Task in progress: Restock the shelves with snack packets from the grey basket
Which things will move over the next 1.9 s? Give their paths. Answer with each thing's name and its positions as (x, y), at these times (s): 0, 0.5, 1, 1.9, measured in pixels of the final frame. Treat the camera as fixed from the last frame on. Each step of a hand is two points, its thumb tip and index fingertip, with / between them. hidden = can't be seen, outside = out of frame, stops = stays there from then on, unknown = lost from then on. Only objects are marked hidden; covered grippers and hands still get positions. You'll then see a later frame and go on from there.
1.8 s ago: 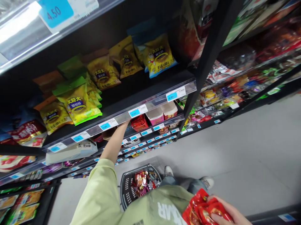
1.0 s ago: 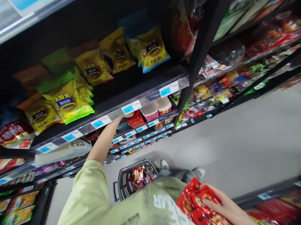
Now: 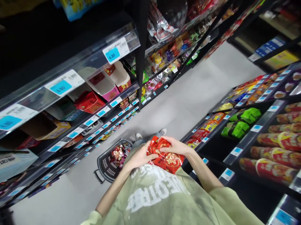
left hand: (157, 156)/(158, 144) (147, 146)/(154, 136) unknown
right hand: (160, 150)/(158, 144) (160, 151)/(157, 147) (161, 153)/(156, 140) (162, 147)/(165, 142)

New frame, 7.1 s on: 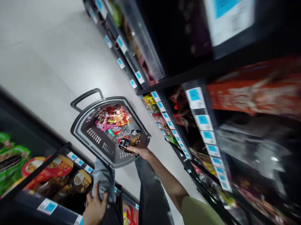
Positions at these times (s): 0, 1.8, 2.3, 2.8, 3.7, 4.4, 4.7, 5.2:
left hand: (104, 197)/(104, 186) (111, 204)/(105, 194) (114, 206)/(104, 193) (96, 192)/(90, 184) (89, 189)/(86, 182) (90, 186)/(88, 179) (93, 185)/(90, 179) unknown

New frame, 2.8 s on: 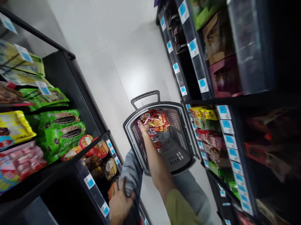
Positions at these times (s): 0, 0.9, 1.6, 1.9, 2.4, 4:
bunch of clear snack packets with red tops: hidden hidden (161, 118) (167, 124) hidden hidden
left hand: (129, 190)/(124, 178) (124, 183)/(121, 174) (126, 181)/(124, 172) (130, 182)/(126, 174) unknown

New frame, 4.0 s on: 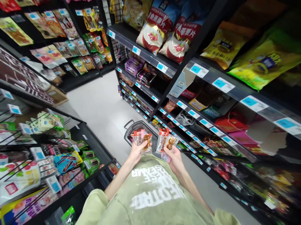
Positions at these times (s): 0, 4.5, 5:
left hand: (149, 141)/(148, 138) (167, 117)/(165, 113) (168, 119)/(168, 116)

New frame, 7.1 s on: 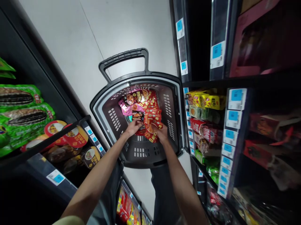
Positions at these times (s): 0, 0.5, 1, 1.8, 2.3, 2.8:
flat red snack packets with yellow lettering: (152, 124) (150, 155) hidden hidden hidden hidden
left hand: (142, 123)/(141, 120) (146, 135)/(145, 126) unknown
right hand: (151, 125)/(153, 122) (147, 160)/(147, 148) unknown

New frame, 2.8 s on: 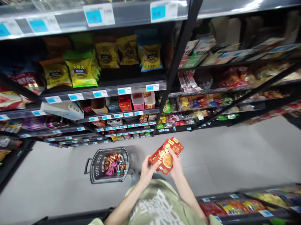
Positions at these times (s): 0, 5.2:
right hand: (168, 148)/(169, 148) (119, 158)/(120, 160)

